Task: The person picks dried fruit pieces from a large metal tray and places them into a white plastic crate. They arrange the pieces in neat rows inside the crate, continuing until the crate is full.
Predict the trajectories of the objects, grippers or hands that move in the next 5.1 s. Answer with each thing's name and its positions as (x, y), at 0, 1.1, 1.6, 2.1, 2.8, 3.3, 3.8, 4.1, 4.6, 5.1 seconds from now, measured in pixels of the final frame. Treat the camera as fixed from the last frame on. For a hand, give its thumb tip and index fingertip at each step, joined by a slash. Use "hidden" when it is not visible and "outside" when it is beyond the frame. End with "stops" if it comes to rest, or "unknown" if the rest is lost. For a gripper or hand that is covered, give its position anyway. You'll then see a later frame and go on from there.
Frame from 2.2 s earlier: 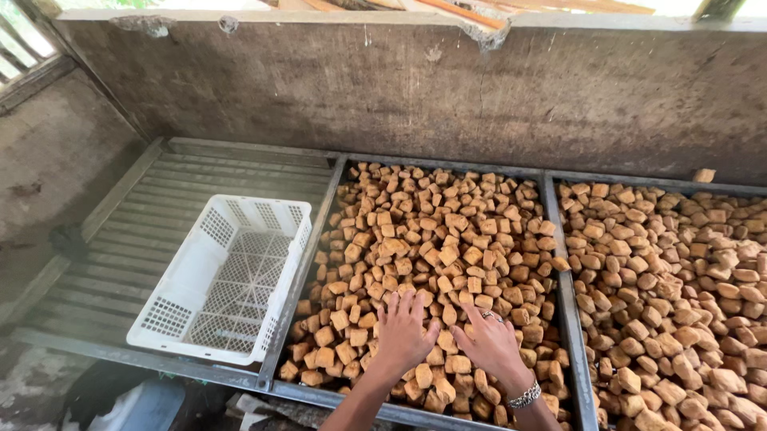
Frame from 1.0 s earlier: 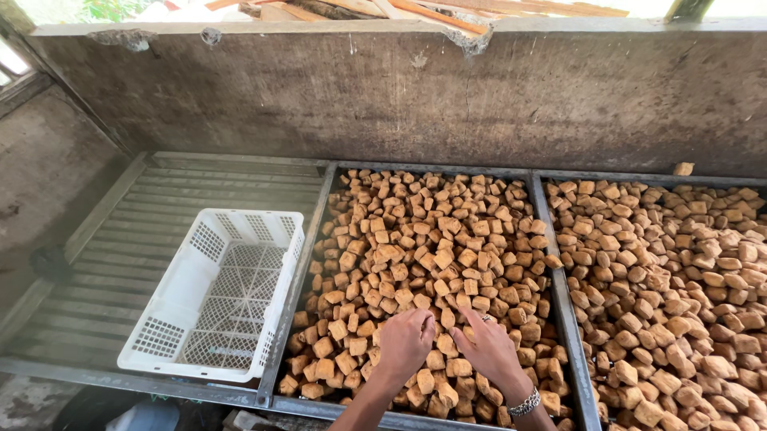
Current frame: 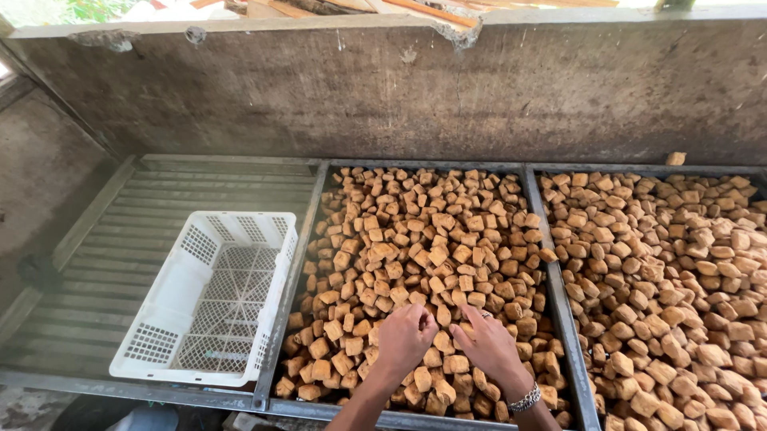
white plastic crate: (213, 299) (209, 300) (196, 277) (186, 280) (224, 296) (224, 285) stops
handful of golden-brown cubes: hidden hidden hidden (414, 313) (412, 284) (378, 293) (337, 281) (331, 276) (346, 264) (359, 239)
left hand: (430, 320)/(424, 322) (275, 378)/(272, 357) (259, 350)/(256, 332) (243, 361)/(253, 338) (159, 298)/(150, 288) (159, 290)/(152, 280) stops
right hand: (454, 328)/(465, 306) (377, 358)/(394, 351) (381, 336)/(390, 325) (396, 316)/(405, 317) (391, 281)/(410, 271) (363, 296)/(366, 275) (319, 288)/(331, 271) (313, 281)/(323, 261) (328, 273)/(338, 252) (337, 237)/(359, 224)

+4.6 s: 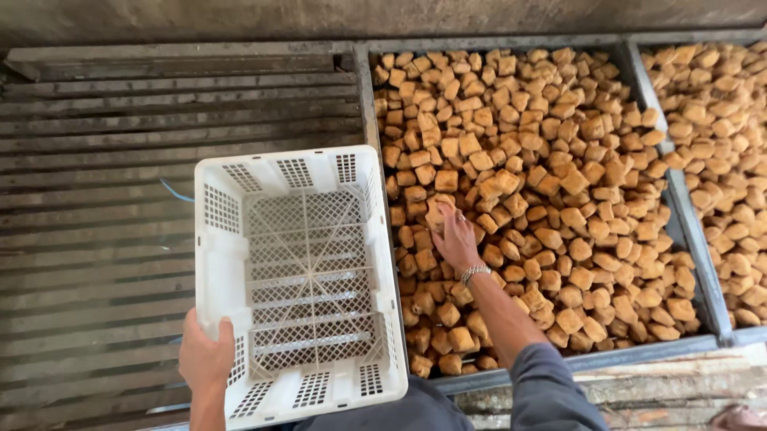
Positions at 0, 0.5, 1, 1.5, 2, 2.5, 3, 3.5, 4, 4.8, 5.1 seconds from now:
white plastic crate: (302, 283) (303, 280) (305, 282) (303, 266) stops
handful of golden-brown cubes: (439, 212) (465, 184) (467, 186) (339, 337) (352, 345) (348, 344) (340, 344) (363, 345) stops
handful of golden-brown cubes: hidden hidden hidden hidden hidden hidden hidden hidden (460, 302) (473, 310) (446, 312)
left hand: (227, 320)/(199, 307) (229, 320)/(198, 306) (229, 317)/(200, 302) (330, 330)/(319, 328) (327, 344)/(324, 342) (325, 347)/(325, 339) stops
right hand: (432, 232)/(442, 205) (448, 190)/(489, 175) (441, 196)/(491, 175) (344, 346)/(329, 331) (362, 345)/(358, 335) (334, 340)/(333, 331) (340, 343)/(343, 336) (467, 269)/(477, 263) (455, 305)/(463, 296) (459, 328)/(478, 307) (441, 330)/(451, 308)

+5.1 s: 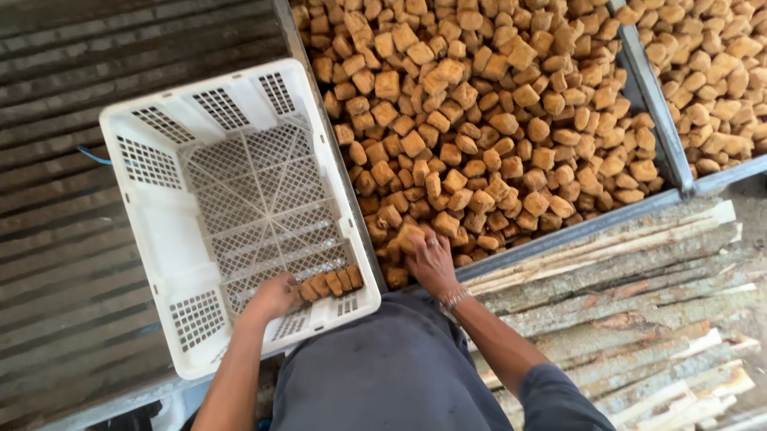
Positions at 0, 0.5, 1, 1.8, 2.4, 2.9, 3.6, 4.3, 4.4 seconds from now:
handful of golden-brown cubes: (411, 239) (449, 220) (419, 240) (283, 246) (257, 316) (263, 313) (274, 315) stops
handful of golden-brown cubes: hidden hidden hidden hidden hidden hidden (490, 212) (454, 170) (450, 166)
left hand: (296, 294)/(293, 284) (297, 296)/(293, 286) (293, 295)/(291, 285) (222, 277)/(224, 270) (243, 289)/(244, 300) (252, 305)/(252, 299) (279, 297)/(276, 289) (526, 278)/(512, 264) (571, 338)/(555, 319)
right hand: (407, 257)/(412, 234) (446, 239)/(449, 220) (420, 267)/(423, 231) (289, 277)/(276, 239) (273, 311)/(262, 310) (275, 316)/(273, 300) (476, 213)/(485, 207) (443, 186)/(443, 174) (440, 182)/(444, 164)

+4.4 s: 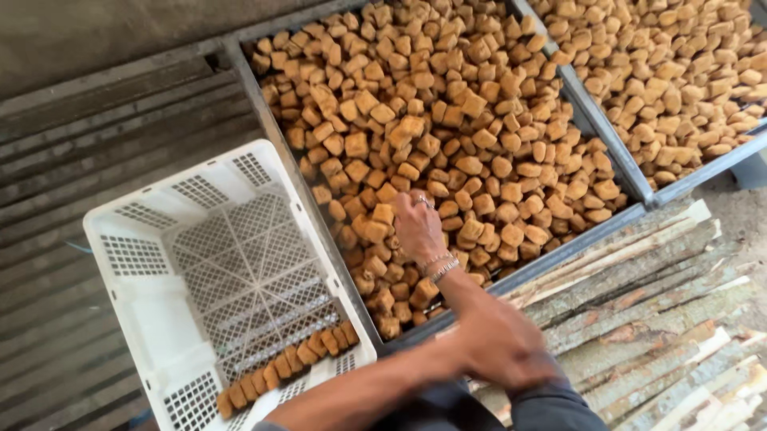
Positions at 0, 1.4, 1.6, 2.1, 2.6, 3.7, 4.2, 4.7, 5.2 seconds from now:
handful of golden-brown cubes: (407, 199) (433, 231) (416, 229) (415, 225) (372, 196) (295, 318) (311, 314) stops
handful of golden-brown cubes: hidden hidden hidden hidden hidden hidden hidden (372, 225) (353, 210)
left hand: (541, 347)/(526, 331) (262, 329)/(261, 321) (252, 330)/(253, 323) (246, 339)/(244, 332) (243, 348)/(241, 342) (271, 309)/(280, 324) (282, 336)/(272, 320) stops
right hand: (401, 214)/(401, 198) (413, 239)/(433, 218) (408, 249)/(420, 221) (407, 241)/(425, 207) (371, 216)/(366, 184) (302, 314)/(291, 308) (330, 252)/(337, 245) (367, 229)/(378, 228) (358, 226)/(357, 212)

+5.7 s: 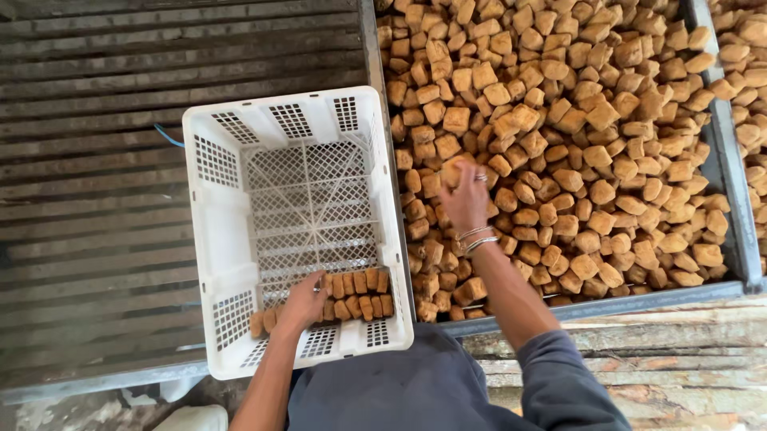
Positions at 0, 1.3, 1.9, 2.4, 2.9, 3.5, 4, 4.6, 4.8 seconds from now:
white plastic crate: (301, 230) (301, 230) (301, 230) (301, 230) (301, 230) (301, 230) (301, 230) (292, 208) (292, 214)
handful of golden-brown cubes: (454, 172) (465, 87) (436, 84) (269, 280) (281, 290) (318, 291) (293, 296) stops
handful of golden-brown cubes: hidden hidden hidden hidden hidden hidden (509, 273) (487, 268) (491, 274)
left hand: (327, 290)/(321, 270) (328, 287)/(322, 270) (330, 294)/(319, 275) (350, 315)/(341, 305) (265, 278)/(265, 284) (307, 283)/(299, 293) (279, 261)/(271, 248) (201, 251)/(199, 244) (203, 252)/(193, 244)
right hand: (440, 182)/(457, 162) (453, 113)/(467, 84) (425, 113)/(448, 65) (279, 288)/(263, 286) (305, 289)/(293, 279) (415, 261)/(416, 247) (506, 278)/(521, 270) (476, 287)/(499, 264) (473, 286)/(495, 266)

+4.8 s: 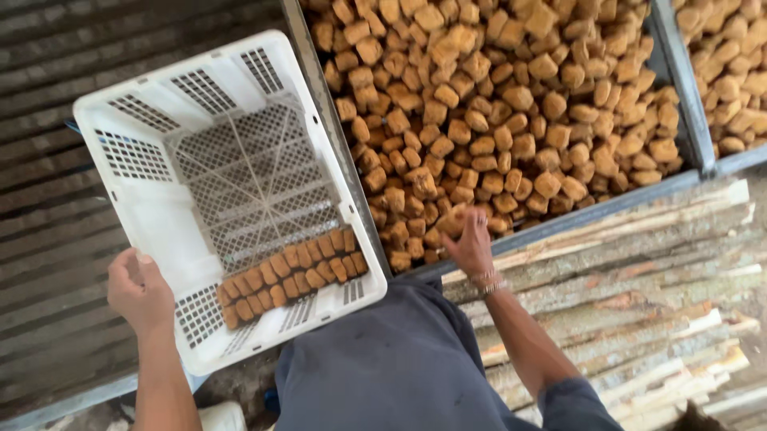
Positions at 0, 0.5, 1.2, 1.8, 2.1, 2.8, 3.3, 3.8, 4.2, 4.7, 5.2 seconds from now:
white plastic crate: (237, 201) (241, 200) (241, 205) (245, 203) (248, 212) stops
handful of golden-brown cubes: (454, 220) (436, 216) (472, 187) (403, 217) (408, 198) (311, 228) (329, 227) (316, 233) stops
handful of golden-brown cubes: hidden hidden hidden hidden hidden hidden hidden hidden (500, 188) (491, 223) (449, 224)
left hand: (145, 258)/(134, 252) (151, 262)/(138, 256) (153, 256)/(136, 250) (156, 255)/(140, 248) (153, 263)/(135, 256) (276, 226)/(280, 227) (277, 251)/(277, 240) (284, 248)/(274, 229) stops
right hand: (438, 236)/(455, 211) (432, 249)/(435, 220) (450, 196)/(486, 175) (395, 240)/(405, 208) (378, 229)/(394, 187) (316, 241)/(302, 228) (284, 243)/(278, 231) (394, 217)/(382, 202) (500, 180)/(502, 177) (476, 231)/(492, 230) (438, 232)/(450, 223)

